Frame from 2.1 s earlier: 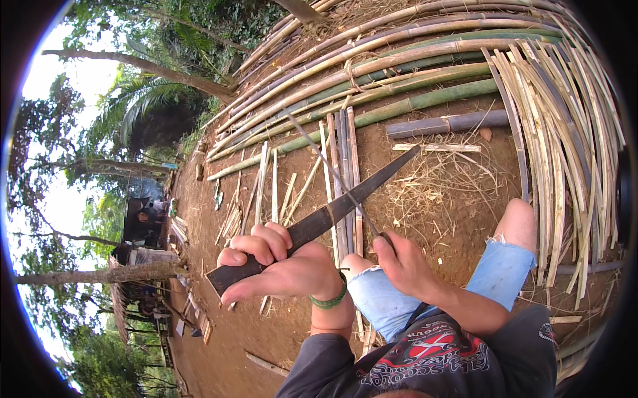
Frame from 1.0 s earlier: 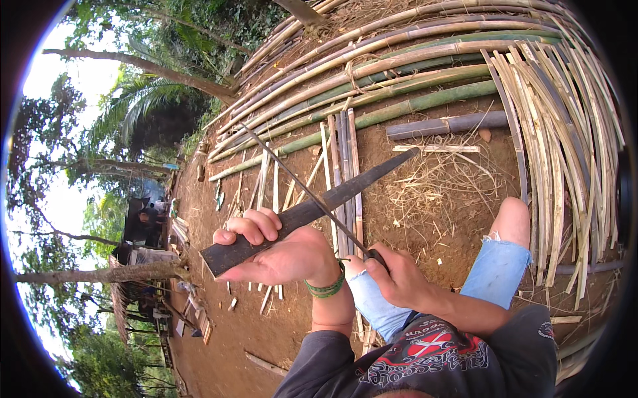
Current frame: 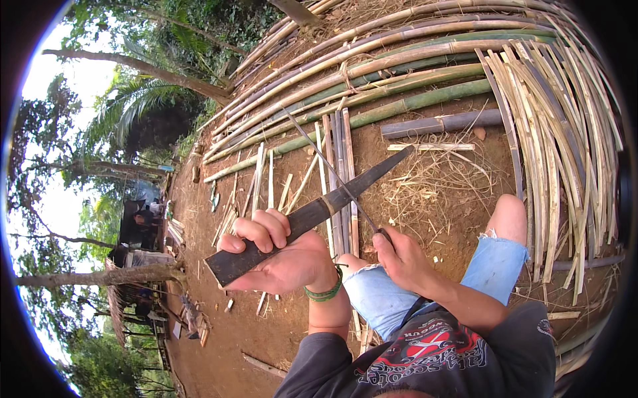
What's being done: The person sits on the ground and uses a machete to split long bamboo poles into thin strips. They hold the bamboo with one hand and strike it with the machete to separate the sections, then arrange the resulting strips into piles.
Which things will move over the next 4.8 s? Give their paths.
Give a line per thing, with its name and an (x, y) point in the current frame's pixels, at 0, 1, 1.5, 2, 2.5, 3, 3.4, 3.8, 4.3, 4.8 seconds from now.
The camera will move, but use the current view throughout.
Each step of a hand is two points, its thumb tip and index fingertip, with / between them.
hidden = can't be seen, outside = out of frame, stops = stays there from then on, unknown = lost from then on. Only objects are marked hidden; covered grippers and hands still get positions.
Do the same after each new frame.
machete: (337, 177) (356, 176) (388, 163) (385, 169) (390, 161) (405, 189) (415, 175) (409, 175) stops
bamboo strip with dark outer skin: (321, 209) (334, 204) (327, 203) (319, 208) (315, 195) (311, 205) (297, 194) (293, 188) (290, 178) (292, 169)
left hand: (219, 291)/(240, 246) (214, 307)/(246, 260) (208, 300)/(233, 256) (205, 302)/(228, 261) (189, 268)/(222, 227) (183, 280)/(209, 236) (177, 261)/(203, 218) (170, 244)/(198, 206) (165, 226)/(195, 189) (163, 212)/(193, 174)
right hand: (374, 240)/(380, 244) (396, 227)/(401, 235) (414, 201)/(420, 214) (415, 205)/(421, 218) (418, 194)/(418, 204) (427, 221)/(430, 231) (425, 202)/(425, 217) (418, 195)/(420, 208) (418, 193)/(421, 210) (416, 195)/(415, 210)

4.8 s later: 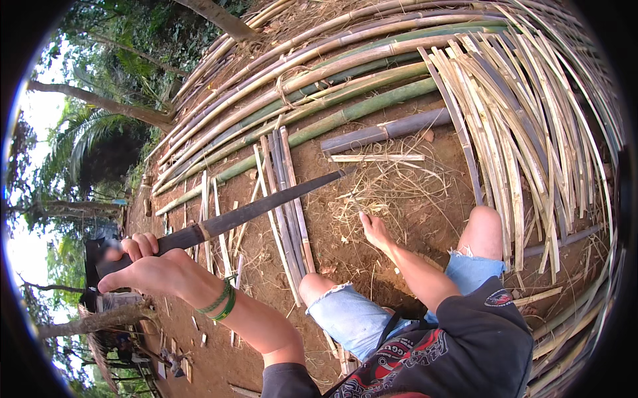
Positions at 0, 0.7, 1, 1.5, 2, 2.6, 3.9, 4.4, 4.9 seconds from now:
machete: (354, 191) (362, 191) (344, 202) (214, 255) (204, 285) (313, 210) (222, 260) (221, 278) (301, 230)
bamboo strip with dark outer skin: (214, 227) (208, 224) (198, 226) (218, 269) (244, 279) (243, 267) (240, 274) (235, 283) (234, 278)
left hand: (100, 295)/(118, 249) (102, 283)/(119, 247) (109, 279)/(121, 246) (130, 334)/(137, 311) (172, 396)/(166, 342) (155, 383)/(166, 337) (147, 372)/(148, 333) (159, 384)/(155, 345) (147, 375)/(150, 334)
right hand: (364, 212)/(365, 227) (370, 215)/(372, 232) (353, 228)/(357, 240) (277, 311)/(288, 311) (281, 325)/(296, 318) (336, 252)/(342, 265) (291, 307)/(303, 308) (294, 314)/(308, 310) (326, 259)/(338, 269)

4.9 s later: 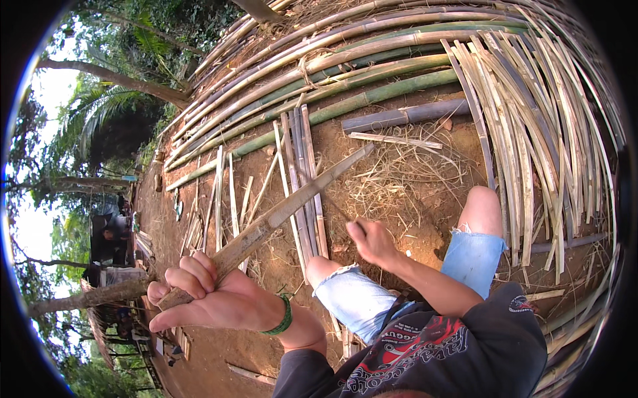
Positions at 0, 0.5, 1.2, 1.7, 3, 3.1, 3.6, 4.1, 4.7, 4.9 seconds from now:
machete: (324, 197) (359, 163) (348, 182) (311, 227) (355, 190) (360, 185) (397, 177) (381, 185) (398, 177) (396, 174)
bamboo strip with dark outer skin: (265, 224) (273, 219) (259, 228) (285, 256) (271, 248) (272, 248) (279, 244) (263, 242) (263, 230) (256, 228)
left hand: (153, 329)/(164, 281) (150, 325)/(168, 281) (150, 321)/(163, 281) (169, 385)/(177, 350) (156, 365)/(155, 330) (153, 364)/(156, 331) (150, 360)/(156, 334) (141, 338)/(144, 318) (129, 330)/(138, 301) (120, 316)/(135, 292)
right hand: (348, 227)/(357, 239) (383, 199)/(386, 216) (371, 207)/(381, 222) (363, 261)/(372, 265) (389, 212)/(401, 225) (394, 207)/(405, 221) (409, 195)/(416, 212) (400, 205)/(409, 221) (412, 196)/(419, 210) (410, 194)/(416, 206)

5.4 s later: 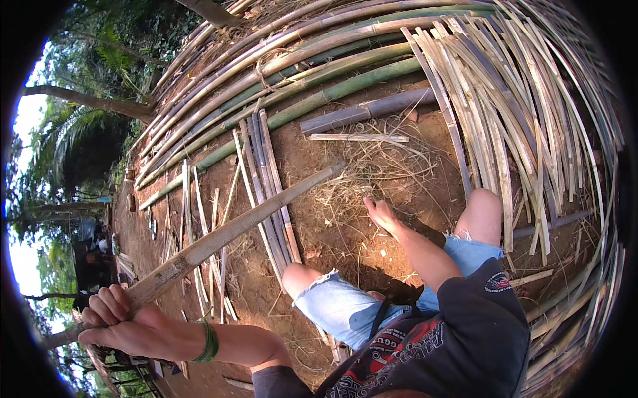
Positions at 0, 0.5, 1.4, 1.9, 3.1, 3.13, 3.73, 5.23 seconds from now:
machete: (355, 181) (335, 189) (278, 214) (337, 194) (240, 237) (267, 224) (292, 209) (285, 188)
bamboo strip with dark outer skin: (199, 252) (197, 265) (190, 262) (188, 261) (200, 280) (199, 278) (207, 276) (192, 283)
left hand: (80, 337)/(102, 319) (89, 353)/(114, 340) (93, 355)/(104, 322) (91, 353)/(102, 318) (104, 372)/(120, 359) (103, 371)/(120, 358) (104, 373)/(123, 361) (98, 366)/(118, 345)
right hand: (364, 199)/(373, 214) (357, 205)/(370, 220) (316, 238)/(324, 241) (354, 215)/(363, 231) (292, 279)/(300, 277) (300, 270)/(306, 266) (327, 247)/(333, 245) (324, 232)/(334, 247)

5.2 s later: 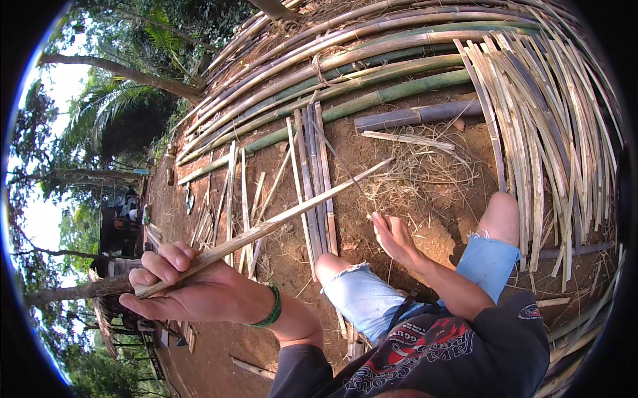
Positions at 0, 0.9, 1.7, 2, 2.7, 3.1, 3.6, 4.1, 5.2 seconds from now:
machete: (345, 169) (320, 184) (356, 180) (375, 181) (373, 177) (415, 172) (387, 170) (394, 184) (418, 10)
bamboo strip with dark outer skin: (257, 232) (279, 242) (285, 239) (282, 231) (262, 214) (266, 186) (244, 185) (247, 179) outside
left hand: (122, 305)/(156, 284) (153, 365)/(177, 319) (151, 358)/(168, 313) (140, 342)/(165, 304) (115, 288)/(141, 261) (104, 246)/(134, 230) (101, 212)/(132, 207) (97, 206)/(128, 197) (281, 145)/(312, 137)
right hand: (375, 216)/(381, 234) (357, 256)/(364, 269) (384, 229)/(394, 243) (398, 215)/(404, 231) (401, 199)/(409, 213) (415, 194)/(421, 211) (397, 190)/(404, 208) (410, 200)/(415, 215) (377, 47)/(386, 45)

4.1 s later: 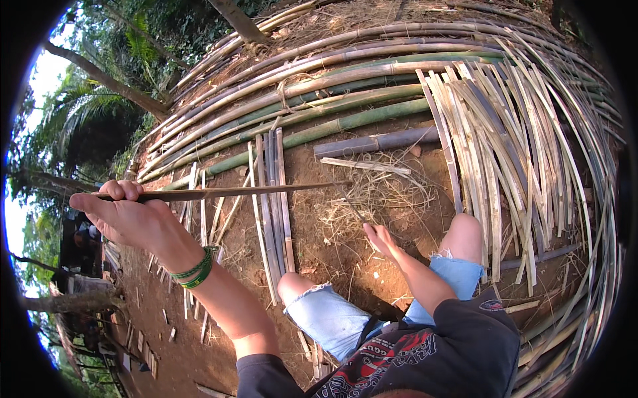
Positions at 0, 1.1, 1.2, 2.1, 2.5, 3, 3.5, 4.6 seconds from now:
machete: (351, 207) (384, 42) (397, 43) (392, 192) (247, 206) (277, 218) (326, 197) (357, 200)
bamboo strip with dark outer skin: (214, 192) (357, 22) (378, 22) (204, 215) (231, 221) (246, 227) (248, 225) (218, 221)
left hand: (71, 202)/(101, 199) (247, 162)/(276, 156) (276, 189)/(305, 187) (129, 229)/(140, 222) (158, 245)/(193, 218) (167, 275)/(201, 236) (160, 277)/(194, 244) (128, 232)/(154, 239)
right hand: (367, 222)/(372, 236) (343, 75)/(351, 74) (360, 54)/(366, 60) (389, 207)/(388, 222) (308, 264)/(317, 275) (333, 257)/(347, 268) (356, 230)/(365, 246) (370, 225)/(379, 242)

